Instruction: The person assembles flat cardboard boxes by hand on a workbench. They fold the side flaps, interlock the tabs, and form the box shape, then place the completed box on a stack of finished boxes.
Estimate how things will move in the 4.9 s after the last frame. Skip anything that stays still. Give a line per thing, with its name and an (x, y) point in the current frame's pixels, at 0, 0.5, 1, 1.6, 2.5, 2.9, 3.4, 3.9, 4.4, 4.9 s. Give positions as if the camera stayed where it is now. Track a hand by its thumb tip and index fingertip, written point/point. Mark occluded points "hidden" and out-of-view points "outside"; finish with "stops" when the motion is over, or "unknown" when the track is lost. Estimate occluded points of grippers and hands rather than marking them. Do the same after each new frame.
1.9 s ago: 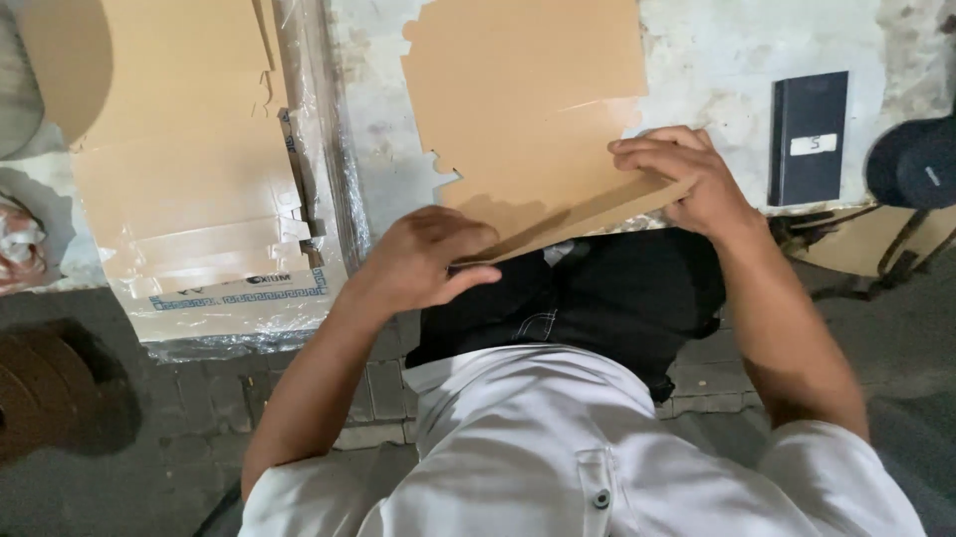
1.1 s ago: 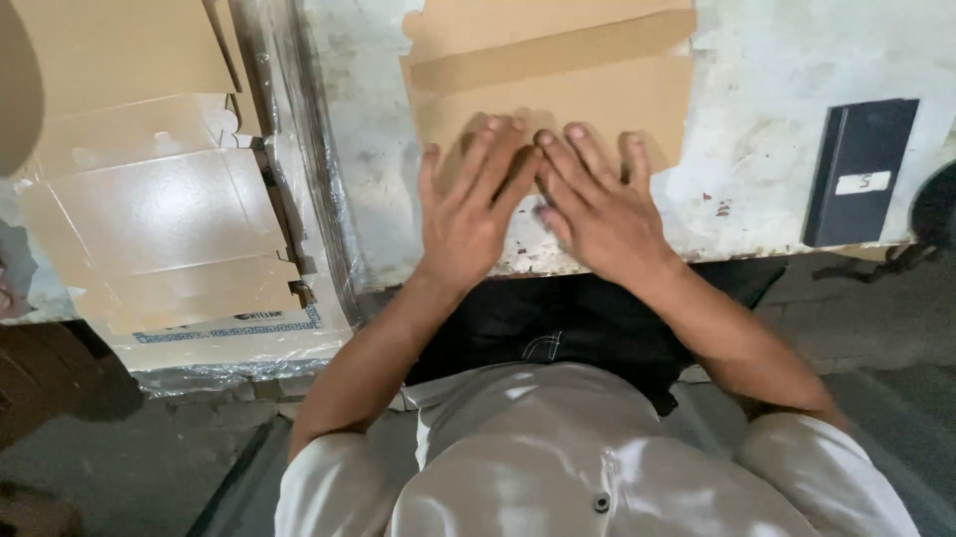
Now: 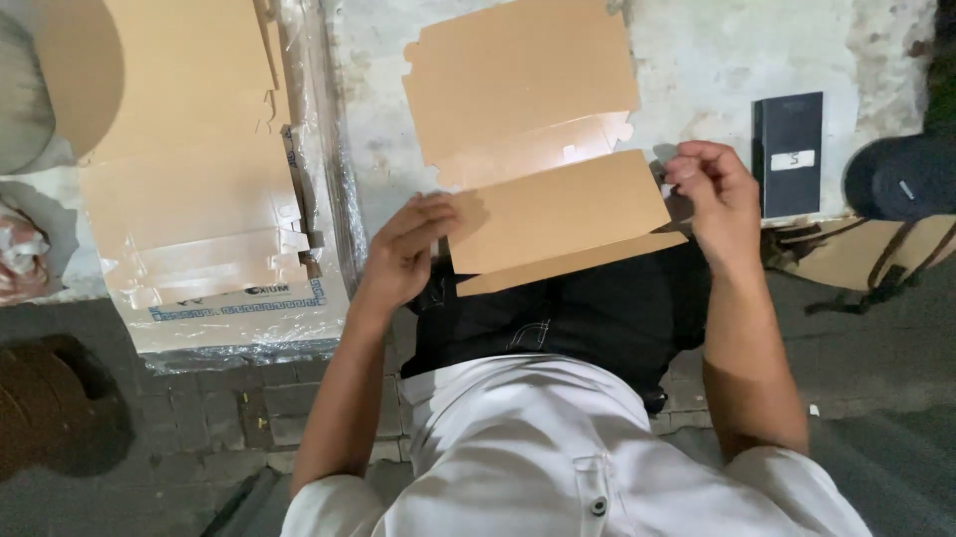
brown cardboard box blank: (538, 149) (531, 139) (527, 135) (513, 126) (533, 151) (540, 170) (541, 154) (540, 166) (535, 188) (479, 132)
left hand: (437, 228)/(462, 221) (460, 210)/(423, 175) (462, 200)/(459, 159) (480, 182)/(475, 156) (437, 127)/(403, 109) (469, 151)/(466, 124) (488, 134)/(498, 115) (485, 135)/(483, 88) (473, 133)/(481, 92) (572, 232)/(596, 176)
right hand: (685, 167)/(682, 146) (607, 208)/(647, 139) (599, 191)/(610, 153) (554, 171)/(566, 115) (647, 134)/(679, 102) (625, 137)/(607, 111) (585, 139)/(587, 81) (593, 145)/(619, 81) (625, 154)/(656, 112) (574, 288)/(600, 248)

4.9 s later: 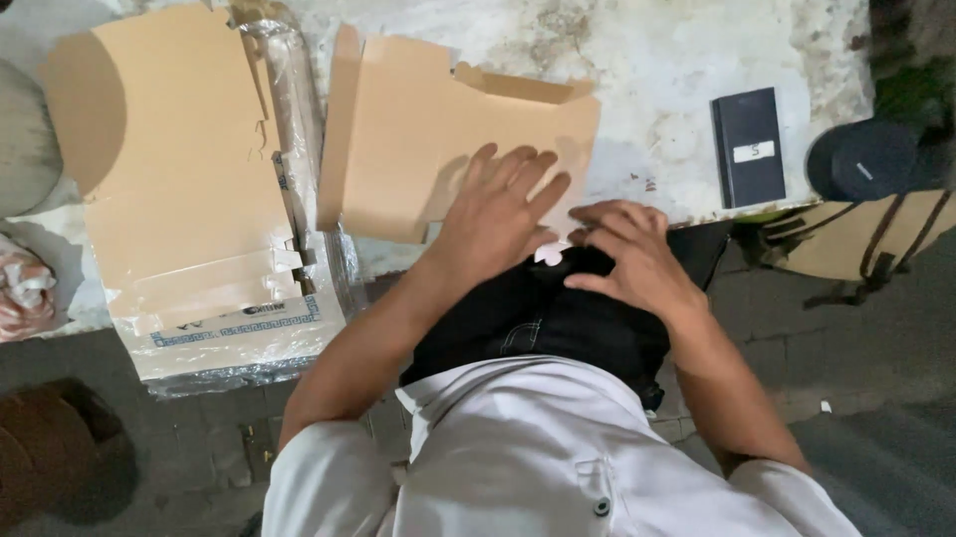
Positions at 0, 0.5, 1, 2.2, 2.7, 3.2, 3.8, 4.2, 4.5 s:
brown cardboard box blank: (456, 146) (500, 148) (520, 134) (514, 137) (503, 124) (502, 130) (492, 133) stops
left hand: (550, 234)/(567, 179) (479, 246)/(472, 247) (458, 246)/(420, 217) (456, 230)/(451, 214) (452, 234)/(452, 214) (460, 240)/(455, 218) (449, 233)/(428, 222) (446, 235)/(429, 213) (446, 221)/(434, 213)
right hand: (557, 287)/(579, 248) (580, 210)/(608, 159) (581, 265)/(614, 223) (579, 207)/(590, 207) (540, 243)/(543, 211) (559, 242)/(567, 219) (560, 227)/(557, 209) (550, 238)/(554, 213) (552, 227)/(554, 212)

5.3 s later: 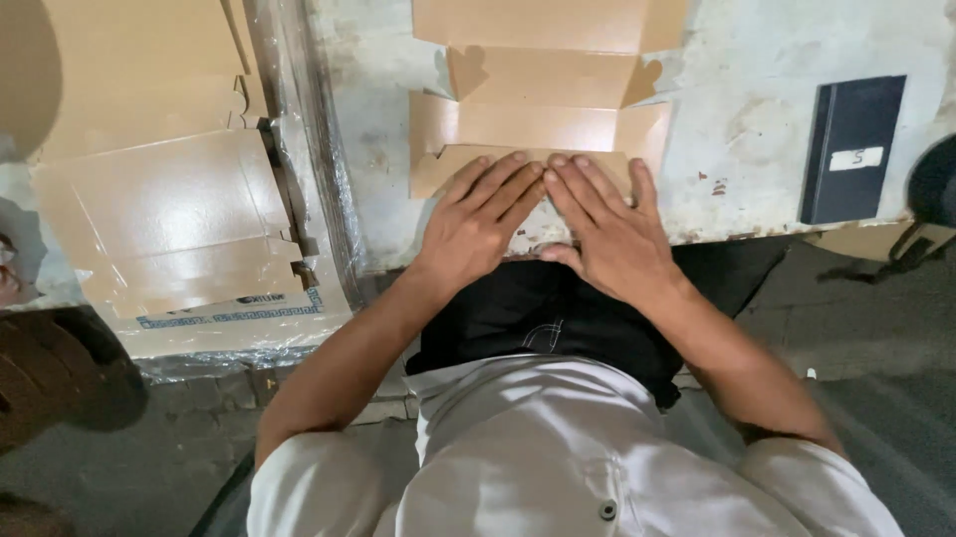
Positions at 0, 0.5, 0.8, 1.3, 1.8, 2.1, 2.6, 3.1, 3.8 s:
brown cardboard box blank: (545, 82) (545, 84) (548, 73) (538, 123) (547, 64) (546, 67) (535, 66) (520, 108) (559, 150)
left hand: (528, 203)/(549, 183) (475, 215)/(483, 182) (468, 186)/(455, 181) (485, 327)/(496, 202) (457, 137)/(408, 159) (460, 120)/(433, 123) (350, 193)/(300, 163) (570, 258)/(558, 251) (536, 286)/(524, 283)
right hand: (538, 249)/(547, 173) (617, 239)/(672, 160) (618, 258)/(626, 123) (647, 182)/(632, 152) (618, 126)/(645, 120) (621, 117)/(665, 92) (658, 161)/(639, 153) (628, 213)/(628, 176) (561, 243)/(555, 238)

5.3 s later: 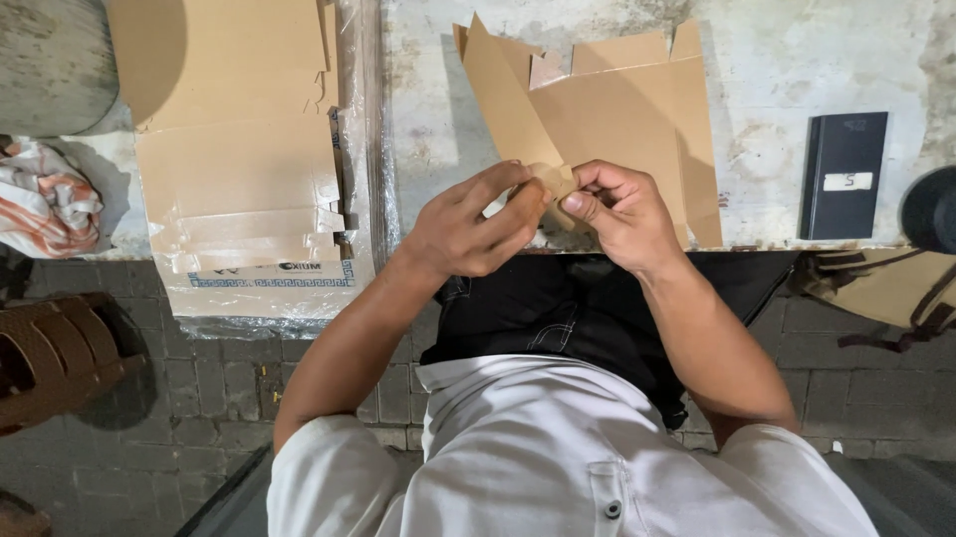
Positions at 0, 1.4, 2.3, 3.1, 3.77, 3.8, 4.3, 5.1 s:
brown cardboard box blank: (595, 134) (603, 125) (624, 119) (659, 98) (647, 106) (647, 109) (637, 123) (638, 127)
left hand: (532, 181)/(537, 202) (545, 195)/(545, 200) (537, 179)/(542, 164) (584, 197)/(582, 145) (573, 209)/(583, 202) (572, 205)/(578, 198) (571, 172)/(565, 182) (577, 178)/(576, 184)
right hand: (565, 202)/(563, 199) (574, 195)/(590, 172) (556, 197)/(558, 168) (643, 164)/(646, 140) (632, 176)/(631, 160) (629, 179)/(628, 164) (598, 191)/(597, 175) (602, 194)/(600, 172)

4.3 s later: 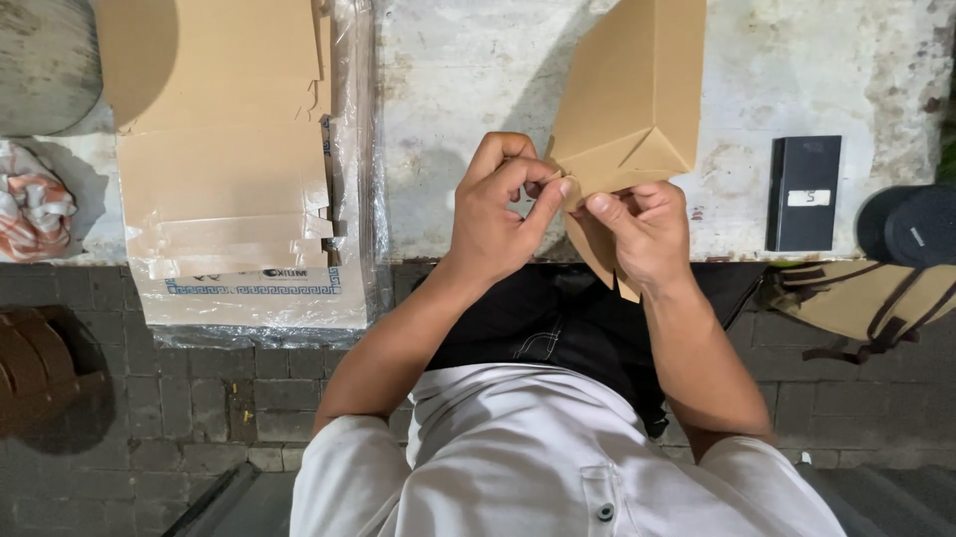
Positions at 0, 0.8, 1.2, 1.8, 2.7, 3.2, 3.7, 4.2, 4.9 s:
brown cardboard box blank: (624, 131) (624, 135) (638, 133) (639, 146) (572, 178) (537, 180) (509, 124) (509, 147) (515, 151)
left hand: (564, 174)/(558, 184) (569, 181)/(568, 186) (573, 185)/(576, 192) (572, 185)/(589, 174) (515, 213)/(505, 130) (458, 104)/(398, 22) (560, 177)/(499, 127) (578, 221)/(598, 183) (566, 197)/(575, 192)
right hand: (586, 196)/(585, 181) (589, 201)/(586, 180) (575, 198)/(574, 189) (598, 204)/(576, 187) (662, 168)/(687, 130) (646, 161)/(654, 120) (582, 228)/(600, 156) (571, 207)/(602, 139) (663, 199)/(654, 197)

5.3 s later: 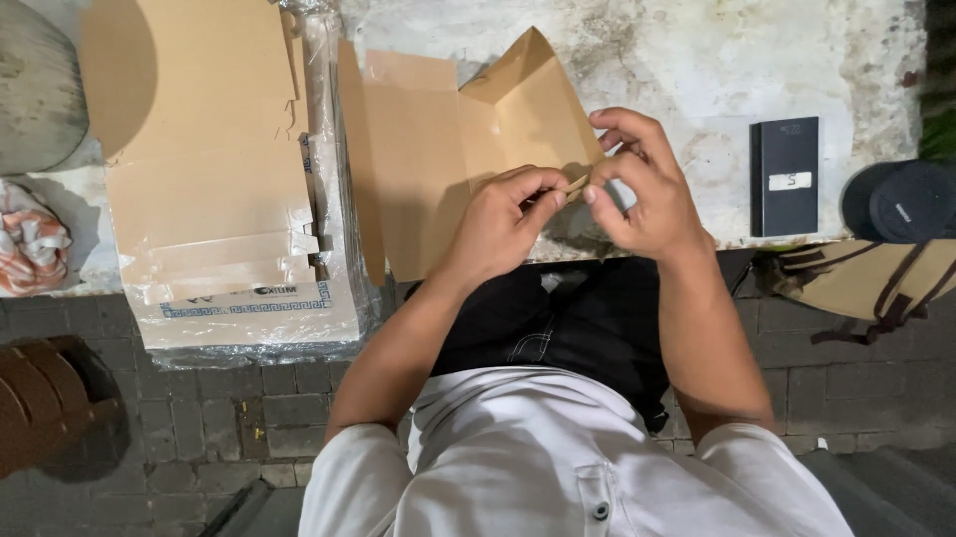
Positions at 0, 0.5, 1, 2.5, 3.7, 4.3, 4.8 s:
brown cardboard box blank: (471, 152) (470, 160) (466, 158) (474, 140) (470, 112) (469, 110) (479, 119)
left hand: (565, 193)/(570, 189) (556, 194)/(562, 195) (567, 190)/(568, 181) (556, 189)/(560, 181) (435, 163)/(437, 143) (432, 159)/(429, 129) (522, 191)/(509, 164)
right hand: (584, 182)/(592, 178) (580, 180)/(600, 161) (591, 171)/(615, 170) (549, 182)/(568, 150) (556, 182)/(541, 151) (561, 163)/(549, 156) (558, 190)/(559, 176)

